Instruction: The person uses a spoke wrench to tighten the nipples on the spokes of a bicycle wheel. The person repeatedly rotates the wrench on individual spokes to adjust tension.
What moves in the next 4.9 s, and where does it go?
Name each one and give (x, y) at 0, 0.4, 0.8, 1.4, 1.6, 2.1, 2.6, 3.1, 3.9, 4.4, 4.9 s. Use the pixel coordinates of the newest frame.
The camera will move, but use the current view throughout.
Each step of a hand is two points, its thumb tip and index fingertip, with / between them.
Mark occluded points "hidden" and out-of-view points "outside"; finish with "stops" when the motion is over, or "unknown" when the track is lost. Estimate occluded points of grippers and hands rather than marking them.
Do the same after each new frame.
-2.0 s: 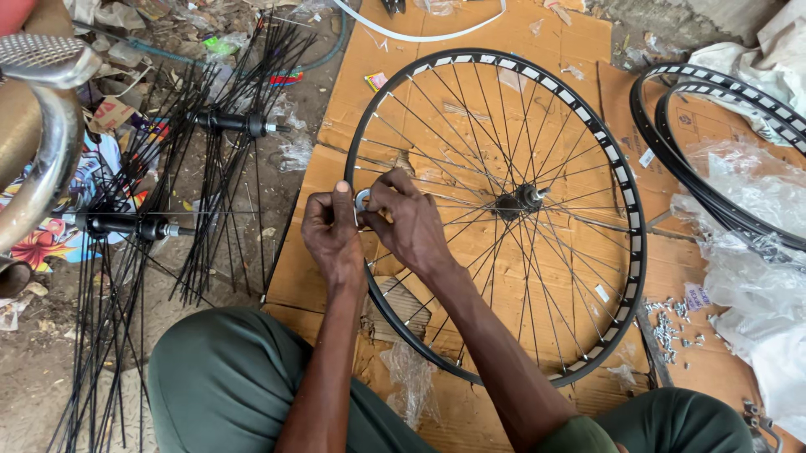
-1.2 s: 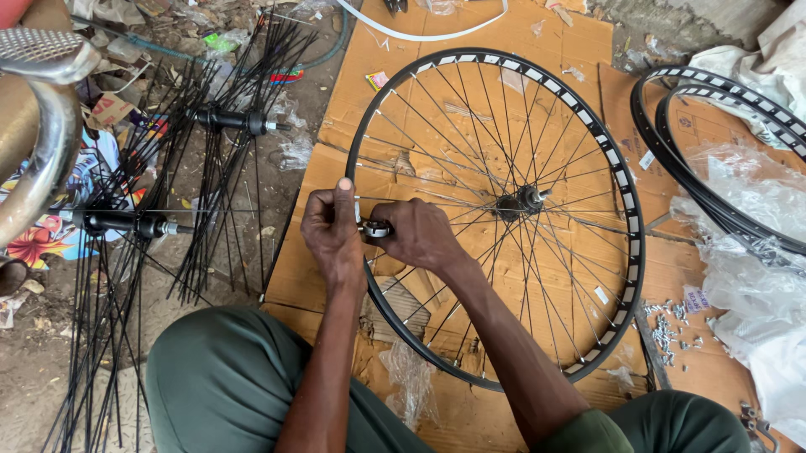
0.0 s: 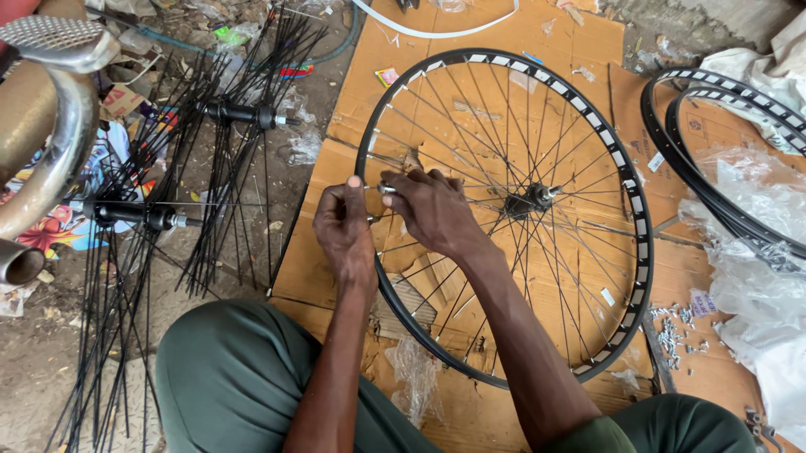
round silver spoke wrench: (387, 190) (379, 189) (378, 188) (372, 186) (394, 187) (379, 217) (379, 218) (376, 216) (386, 233) (380, 176) (390, 182)
left hand: (352, 179)/(361, 200) (354, 177)/(363, 199) (350, 180)/(361, 198) (350, 179)/(362, 194) (351, 178)/(364, 194) (350, 180)/(361, 199) (350, 178)/(359, 198) (348, 179)/(361, 193) (350, 177)/(364, 176) (354, 177)/(366, 177) (353, 179)/(357, 212)
right hand: (387, 200)/(379, 174) (384, 198)/(383, 180) (378, 202)/(394, 181) (369, 196)/(385, 188) (390, 205)/(396, 177) (379, 226)/(382, 210) (380, 225)/(388, 206) (374, 236)/(388, 222) (388, 244)/(391, 227) (380, 193)/(392, 178) (389, 190)/(400, 183)

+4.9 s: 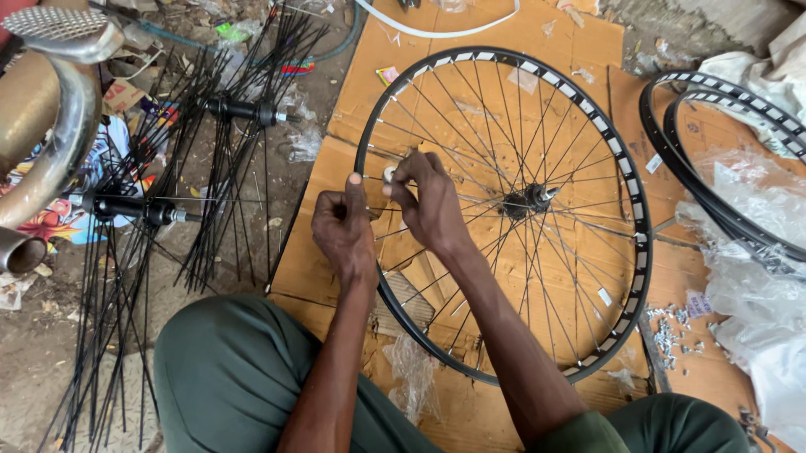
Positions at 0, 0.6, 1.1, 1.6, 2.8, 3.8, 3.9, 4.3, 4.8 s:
round silver spoke wrench: (389, 180) (379, 207) (374, 209) (380, 206) (377, 199) (373, 184) (375, 181) (393, 208) (379, 210)
left hand: (353, 176)/(356, 210) (352, 177)/(350, 217) (352, 177)/(348, 218) (353, 176)/(350, 215) (350, 175)/(362, 188) (353, 179)/(362, 197) (353, 179)/(362, 197) (352, 176)/(353, 216) (351, 174)/(349, 221)
right hand: (388, 188)/(400, 181) (380, 227)/(380, 198) (380, 218)/(393, 208) (380, 223)/(385, 204) (380, 204)/(380, 189) (373, 187)/(384, 185) (375, 197)/(384, 189) (392, 223)/(390, 195) (383, 232)/(382, 202)

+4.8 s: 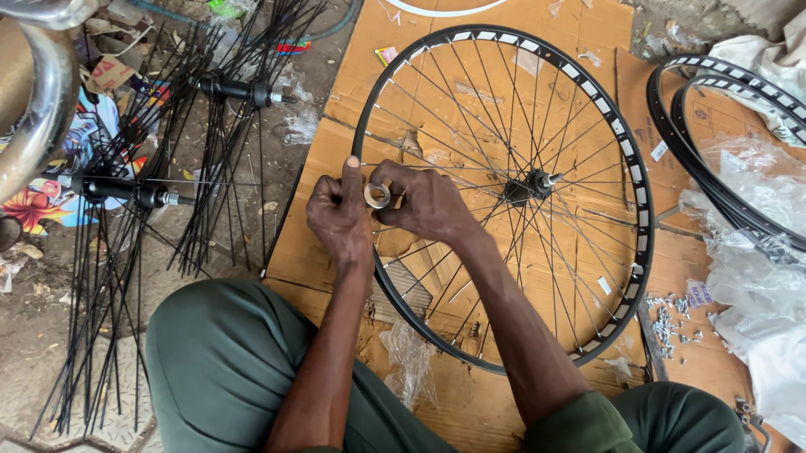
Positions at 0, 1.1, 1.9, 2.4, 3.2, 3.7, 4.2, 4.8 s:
round silver spoke wrench: (377, 195) (405, 193) (373, 212) (377, 180) (388, 177) (381, 190) (373, 190) (384, 180)
left hand: (348, 158)/(346, 206) (348, 150)/(341, 200) (352, 157)/(349, 187) (350, 159)/(359, 165) (351, 155)/(349, 193) stops
right hand: (381, 218)/(380, 188) (398, 213)/(409, 193) (371, 227)/(375, 202) (374, 186)/(377, 184) (386, 193)/(390, 161) (373, 206)/(378, 188) (371, 195)/(374, 198) (379, 199)/(385, 183)

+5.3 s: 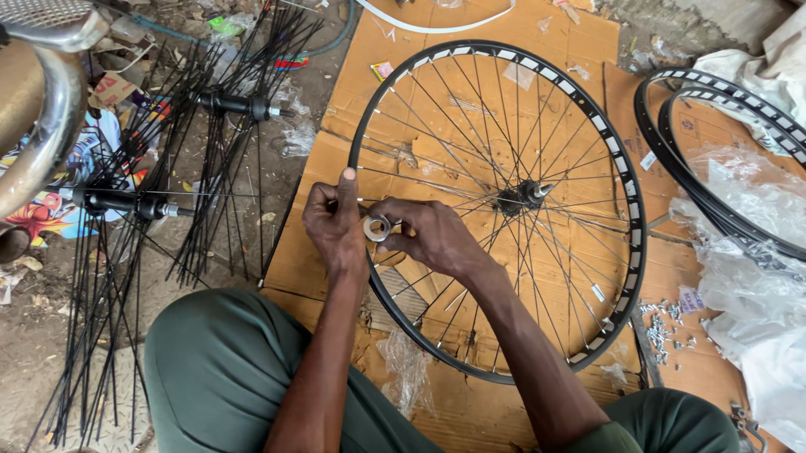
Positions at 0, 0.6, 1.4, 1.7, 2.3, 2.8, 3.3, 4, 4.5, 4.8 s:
round silver spoke wrench: (377, 228) (377, 157) (374, 193) (376, 197) (374, 195) (372, 196) (376, 196) (394, 226) (374, 208) (371, 173)
left hand: (345, 170)/(343, 207) (355, 170)/(360, 187) (347, 170)/(350, 208) (345, 169)/(348, 203) (346, 172)/(352, 205) (348, 170)/(351, 203) (347, 170)/(348, 207) (349, 169)/(349, 202) (345, 171)/(355, 183) (349, 172)/(358, 173)
right hand: (380, 246)/(373, 212) (377, 170)/(386, 161) (377, 199)/(375, 177) (376, 207)/(379, 191) (371, 216)/(376, 195) (376, 212)/(390, 201) (374, 210)/(374, 196) (390, 245)/(385, 211) (386, 214)/(381, 201) (374, 180)/(387, 175)

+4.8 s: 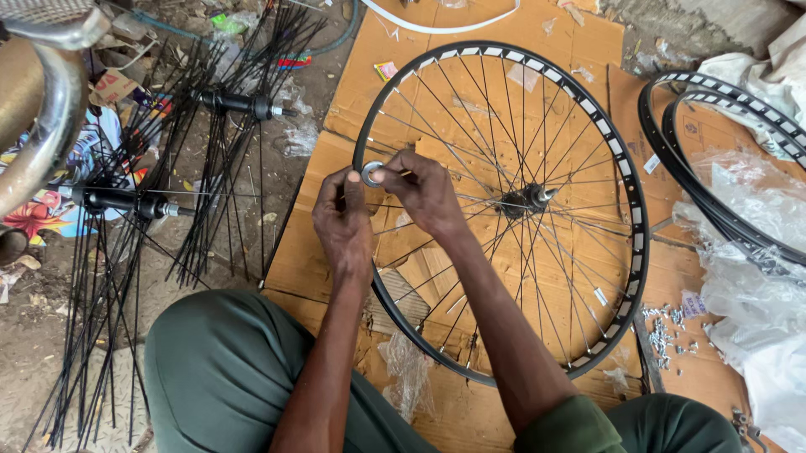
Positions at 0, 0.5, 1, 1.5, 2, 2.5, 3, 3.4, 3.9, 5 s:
round silver spoke wrench: (373, 174) (379, 172) (378, 179) (379, 177) (373, 177) (375, 208) stops
left hand: (352, 172)/(360, 174) (354, 176)/(363, 180) (351, 176)/(360, 178) (352, 176)/(362, 176) (350, 174)/(360, 178) (347, 174)/(348, 215) stops
right hand: (376, 181)/(389, 176) (377, 187)/(388, 172) (372, 189)/(382, 175) (369, 195)/(382, 165) (375, 194)/(385, 179) (385, 220)/(376, 194) (373, 215)/(382, 201) (376, 223)/(381, 204) (372, 224)/(377, 210) (378, 211)/(382, 197)

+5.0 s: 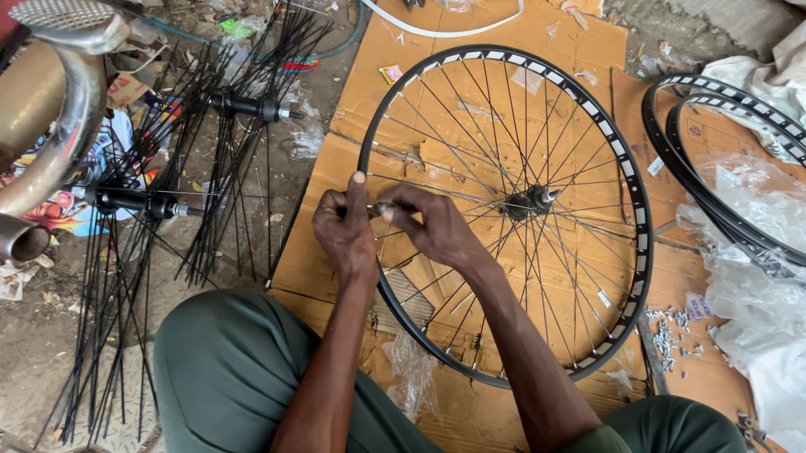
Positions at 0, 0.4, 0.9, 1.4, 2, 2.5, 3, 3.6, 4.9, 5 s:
round silver spoke wrench: (380, 208) (375, 204) (402, 216) (384, 229) (376, 174) (383, 178) (393, 182) (376, 206) (379, 187) (379, 186)
left hand: (354, 178)/(352, 219) (356, 176)/(355, 215) (353, 174)/(351, 215) (355, 174)/(353, 209) (359, 176)/(367, 175) (352, 176)/(355, 216) (350, 175)/(357, 216) (354, 174)/(360, 212) (353, 178)/(363, 185) (354, 180)/(365, 186)
right hand: (383, 212)/(387, 198) (376, 214)/(386, 213) (400, 229)/(403, 200) (389, 231)/(388, 215) (378, 191)/(389, 184) (381, 164)/(393, 178) (388, 199)/(392, 168) (377, 204)/(389, 206) (374, 205)/(384, 189) (376, 201)/(385, 190)

